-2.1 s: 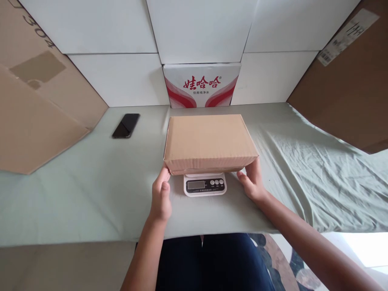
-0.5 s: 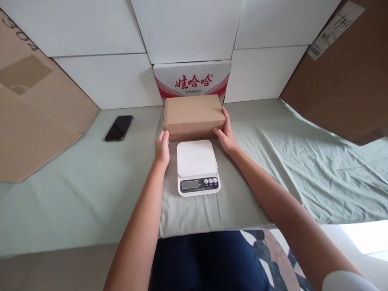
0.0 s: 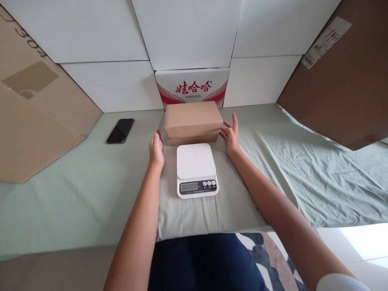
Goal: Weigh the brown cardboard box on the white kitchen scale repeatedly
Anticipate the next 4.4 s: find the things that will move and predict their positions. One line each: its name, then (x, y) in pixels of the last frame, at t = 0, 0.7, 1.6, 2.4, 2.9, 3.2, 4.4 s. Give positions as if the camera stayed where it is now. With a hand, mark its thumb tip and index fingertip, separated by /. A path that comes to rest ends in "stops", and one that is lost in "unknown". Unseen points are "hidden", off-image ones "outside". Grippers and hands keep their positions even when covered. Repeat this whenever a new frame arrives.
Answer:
brown cardboard box: (193, 122) (194, 121) (194, 145) (194, 145) (196, 122) stops
left hand: (154, 131)/(159, 128) (165, 132)/(173, 130) (153, 182)/(162, 160) (146, 184)/(153, 159) (150, 153)/(164, 138) (163, 129)/(170, 127) (164, 132)/(172, 130)
right hand: (224, 127)/(234, 113) (217, 129)/(216, 115) (230, 164)/(229, 140) (232, 164)/(235, 140) (229, 144)/(237, 118) (215, 124)/(220, 109) (215, 127)/(216, 113)

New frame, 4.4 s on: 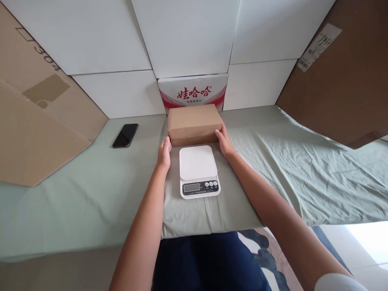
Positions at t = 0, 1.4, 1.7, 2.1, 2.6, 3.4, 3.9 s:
brown cardboard box: (195, 124) (200, 149) stops
left hand: (167, 136)/(174, 133) (162, 185)/(166, 165) (161, 185)/(167, 165) (150, 187)/(152, 162) (152, 179)/(154, 160) (156, 175)/(159, 159) (144, 215)/(144, 187)
right hand: (216, 129)/(216, 117) (231, 167)/(235, 143) (231, 168)/(234, 144) (242, 160)/(247, 139) (245, 148)/(243, 136) (243, 147)/(235, 140) (241, 147)/(233, 142)

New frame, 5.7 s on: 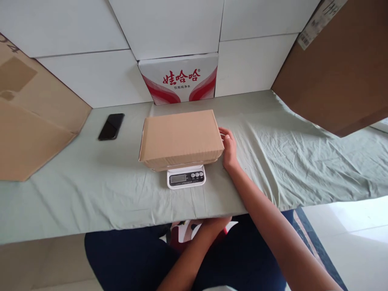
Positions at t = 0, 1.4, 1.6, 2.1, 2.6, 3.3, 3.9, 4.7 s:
brown cardboard box: (181, 139) (181, 115) (181, 116) (180, 114) (179, 125) (182, 140) (183, 141) (179, 113)
right hand: (225, 135)/(217, 131) (204, 118)/(207, 103) (209, 117)/(213, 105) (198, 123)/(203, 106) (201, 150)/(213, 121) (206, 162)/(216, 136) (210, 160)/(223, 133) (199, 124)/(211, 102)

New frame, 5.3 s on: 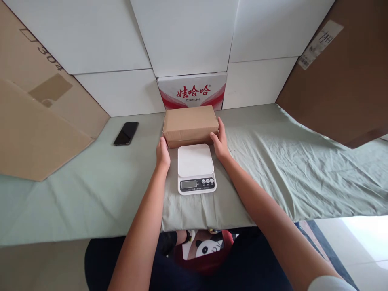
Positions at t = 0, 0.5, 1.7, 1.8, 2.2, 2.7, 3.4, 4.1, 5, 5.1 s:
brown cardboard box: (190, 126) (190, 126) (190, 126) (191, 126) (191, 121) (196, 141) (196, 147) (196, 147) (192, 126) (192, 126)
left hand: (160, 136)/(169, 134) (160, 136)/(170, 133) (159, 137)/(169, 132) (159, 136)/(170, 132) (157, 146)/(166, 136) (158, 174)/(166, 154) (159, 177)/(167, 160) (155, 179)/(162, 159) (164, 137)/(171, 133) (160, 137)/(166, 131)
right hand: (211, 133)/(218, 117) (212, 133)/(216, 118) (211, 131)/(213, 118) (210, 131)/(212, 119) (212, 142)/(220, 120) (220, 164)/(231, 138) (219, 166)/(226, 143) (221, 166)/(232, 142) (213, 129)/(217, 116) (215, 130)/(221, 116)

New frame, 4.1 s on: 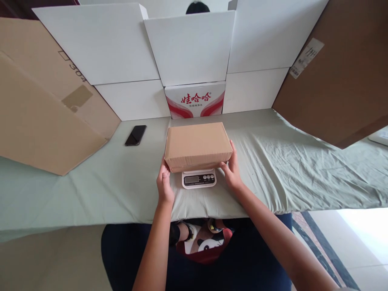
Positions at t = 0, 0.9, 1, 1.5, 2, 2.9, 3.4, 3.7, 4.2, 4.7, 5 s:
brown cardboard box: (198, 146) (194, 129) (194, 129) (192, 128) (195, 134) (198, 147) (197, 146) (200, 144) (195, 125) stops
left hand: (163, 172)/(168, 157) (169, 138)/(175, 135) (166, 138)/(171, 134) (169, 139)/(174, 138) unknown
right hand: (219, 163)/(229, 142) (213, 131)/(216, 120) (215, 132)/(220, 120) (206, 139)/(212, 123) (215, 154)/(221, 133) (220, 164)/(227, 144) (224, 162)/(231, 143) (225, 159)/(232, 139) (212, 133)/(218, 120) (217, 133)/(221, 121) (213, 135)/(214, 123)

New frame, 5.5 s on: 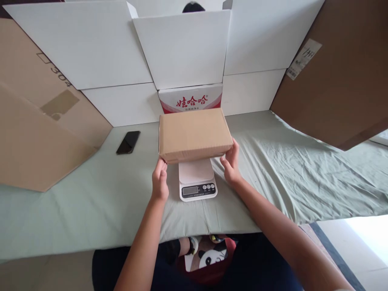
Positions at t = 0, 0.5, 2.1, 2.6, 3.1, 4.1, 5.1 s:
brown cardboard box: (195, 135) (196, 154) (193, 126) (192, 135) (193, 134) (196, 154) (196, 153)
left hand: (162, 169)/(167, 151) (163, 191)/(167, 170) (156, 157)/(165, 142) unknown
right hand: (220, 158)/(227, 137) (222, 173)/(229, 153) (217, 147)/(227, 122) (209, 141)/(215, 128) (208, 142)/(214, 126) (219, 174)/(228, 149) (222, 172)/(232, 147)

